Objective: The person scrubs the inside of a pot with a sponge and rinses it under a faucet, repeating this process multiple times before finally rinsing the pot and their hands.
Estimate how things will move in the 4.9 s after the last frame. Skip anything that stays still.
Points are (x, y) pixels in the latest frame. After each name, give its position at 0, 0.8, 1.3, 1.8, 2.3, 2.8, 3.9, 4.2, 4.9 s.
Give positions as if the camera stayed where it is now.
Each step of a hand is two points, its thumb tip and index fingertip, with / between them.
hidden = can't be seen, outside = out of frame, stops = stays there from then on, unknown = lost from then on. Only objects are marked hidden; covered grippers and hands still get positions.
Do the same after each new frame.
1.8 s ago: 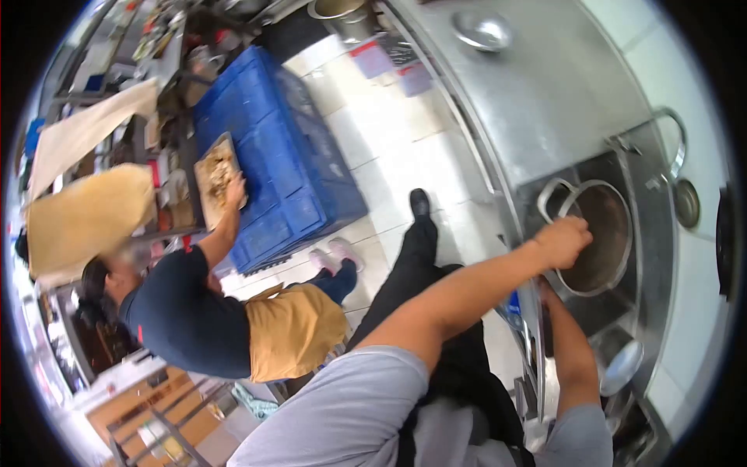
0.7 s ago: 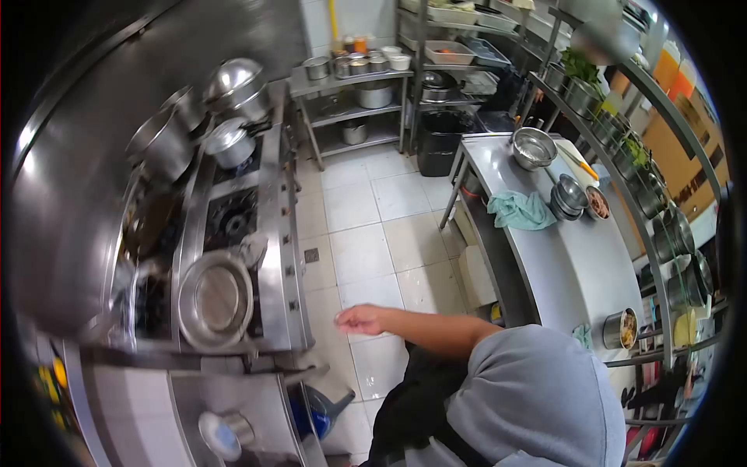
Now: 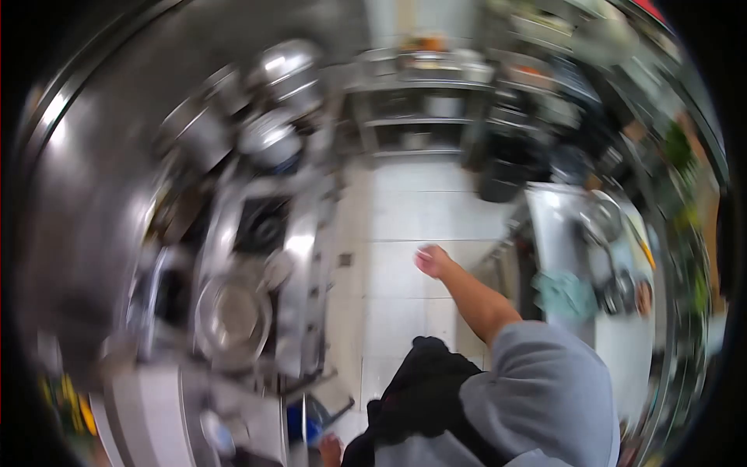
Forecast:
light blue sponge: (219, 437) (219, 437) (225, 400) (227, 433) (231, 465) outside outside outside outside
left hand: (338, 437)/(337, 434) outside outside outside outside outside outside outside outside
right hand: (424, 249)/(421, 249) (242, 457)/(242, 456) (220, 409)/(216, 400) (219, 432)/(223, 426) (218, 420)/(221, 416) outside outside outside outside

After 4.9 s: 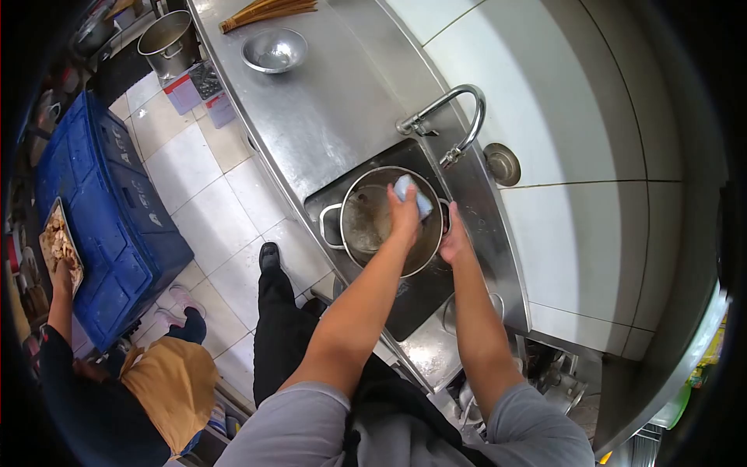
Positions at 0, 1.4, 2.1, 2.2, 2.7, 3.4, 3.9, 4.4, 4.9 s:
large steel stockpot: (391, 222) (394, 235) (386, 225) (387, 228) (394, 237) (387, 220) (390, 218) (395, 212) (383, 230)
light blue sponge: (413, 196) hidden (421, 262) (420, 262) (418, 266) (414, 272) (423, 266) (420, 263) (415, 263)
left hand: (415, 189)/(398, 186) (400, 277)/(390, 269) (413, 283)/(408, 270) (393, 287)/(389, 272) (381, 292)/(377, 277) (421, 284)/(406, 269) (422, 276)/(412, 264) (413, 273)/(411, 261) (385, 274)/(366, 259)
right hand: (455, 204)/(437, 212) (438, 237)/(437, 237) (429, 232)/(427, 235) (429, 233)/(425, 236) (430, 239)/(428, 241) (422, 245)/(426, 246) (432, 229)/(437, 222) (425, 244)/(416, 248) (424, 247)/(423, 246)

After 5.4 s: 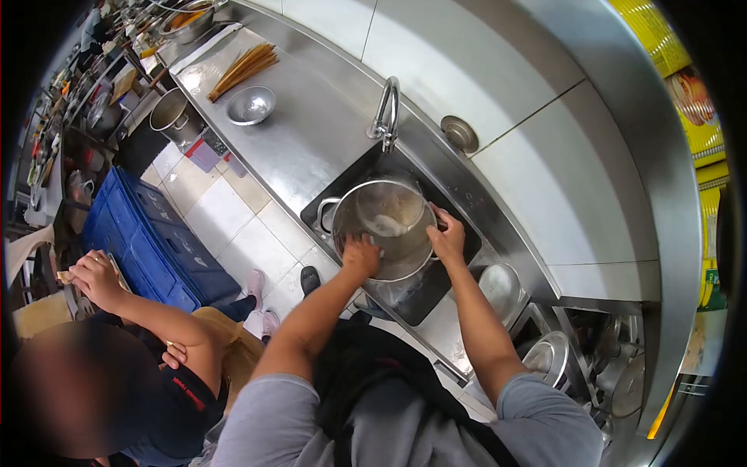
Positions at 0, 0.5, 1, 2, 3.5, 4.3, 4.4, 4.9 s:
large steel stockpot: (383, 229) (370, 229) (379, 225) (306, 128) (296, 127) stops
light blue sponge: (397, 247) (389, 247) (382, 240) (288, 123) (411, 260) (391, 135) (342, 112) (359, 118)
small round steel soap container: (497, 291) (497, 291) (497, 291) (497, 291) (409, 271) (498, 286) (500, 288) (510, 294)
left hand: (387, 264)/(383, 251) (391, 250)/(393, 237) (377, 257)/(393, 240) (285, 144)/(301, 109) (411, 296)/(424, 269) (408, 119)/(402, 103) (354, 90)/(352, 86) (365, 120)/(359, 105)
right hand: (433, 227)/(433, 206) (436, 241)/(440, 213) (445, 250)/(450, 224) (371, 166)/(389, 157) (435, 288)/(440, 281) (502, 309)/(509, 308) (504, 309)/(508, 308) (387, 150)/(388, 150)

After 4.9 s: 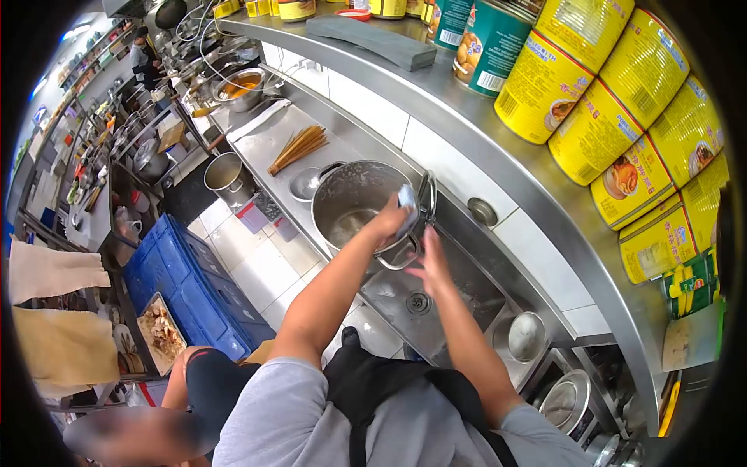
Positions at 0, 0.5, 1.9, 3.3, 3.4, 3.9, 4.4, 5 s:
large steel stockpot: (362, 210) (360, 213) (365, 217) (374, 227) (370, 222) (375, 222) (363, 217) (357, 223)
light blue sponge: (406, 207) (391, 196) (399, 176) (371, 179) (355, 175) (393, 191) (373, 180) (385, 190)
left hand: (412, 209)/(405, 195) (397, 202)/(382, 193) (401, 186)/(396, 167) (362, 185)/(363, 173) (349, 183)/(348, 172) (381, 185)/(391, 175) (367, 179)/(373, 169) (386, 187)/(391, 175)
right hand: (430, 235)/(430, 232) (405, 232)/(405, 219) (402, 241)/(417, 225) (403, 207)/(409, 168) (402, 204)/(413, 172) (409, 204)/(417, 186) (400, 225)/(408, 212) (407, 226)/(414, 220)

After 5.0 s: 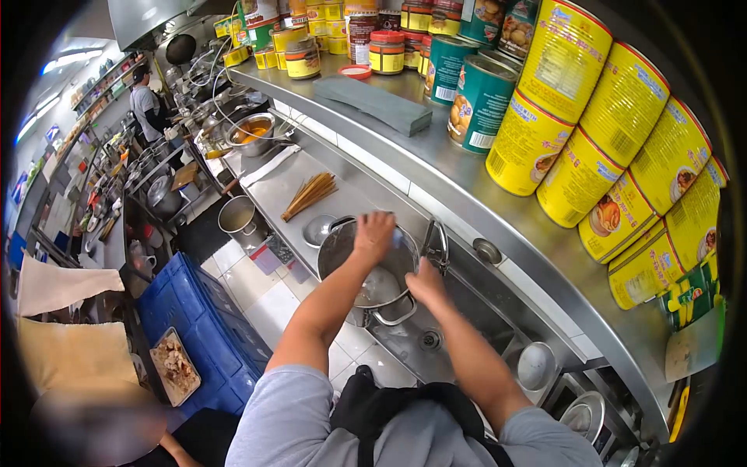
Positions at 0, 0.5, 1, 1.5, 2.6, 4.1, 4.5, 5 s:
large steel stockpot: (368, 269) (368, 274) (369, 278) (372, 289) (357, 273) (349, 258) (346, 283) (363, 297)
light blue sponge: (393, 237) (411, 256) (406, 257) (403, 261) (362, 242) (386, 266) (365, 249) (395, 308)
left hand: (394, 234)/(398, 222) (401, 246)/(411, 231) (394, 244)/(404, 230) (395, 251)/(406, 239) (359, 245)/(364, 229) (400, 264)/(402, 264) (373, 252)/(371, 246) (398, 308)/(399, 298)
right hand: (414, 270)/(421, 264) (422, 265)/(427, 259) (424, 274)/(426, 268) (413, 267)/(418, 248) (388, 247)/(393, 226) (395, 262)/(393, 266) (394, 287)/(394, 264) (410, 288)/(407, 267)

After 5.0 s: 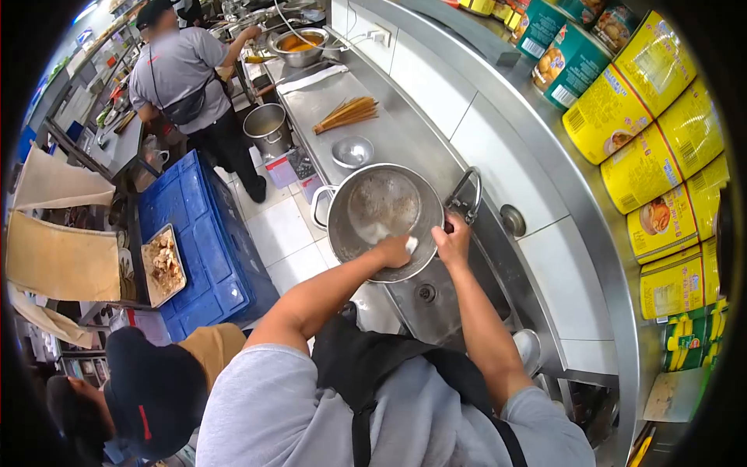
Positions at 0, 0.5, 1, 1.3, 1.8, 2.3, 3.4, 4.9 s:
large steel stockpot: (385, 222) (371, 228) (363, 211) (352, 211) (368, 207) (373, 206) (349, 185) (361, 215)
light blue sponge: (410, 245) (419, 230) (391, 252) (391, 250) (392, 246) (377, 255) (391, 185) (353, 225)
left hand: (413, 246)/(416, 237) (424, 252)/(421, 233) (379, 256)/(388, 241) (376, 253)/(382, 245) (384, 249)/(393, 240) (380, 266)/(389, 247) (398, 187)/(397, 192) (371, 252)/(377, 236)
right hand: (436, 227)/(438, 205) (429, 231)/(434, 211) (412, 225)/(419, 201) (399, 227)/(407, 201) (404, 222)/(414, 197) (409, 214)/(418, 188) (397, 219)/(409, 214) (405, 229)/(419, 237)

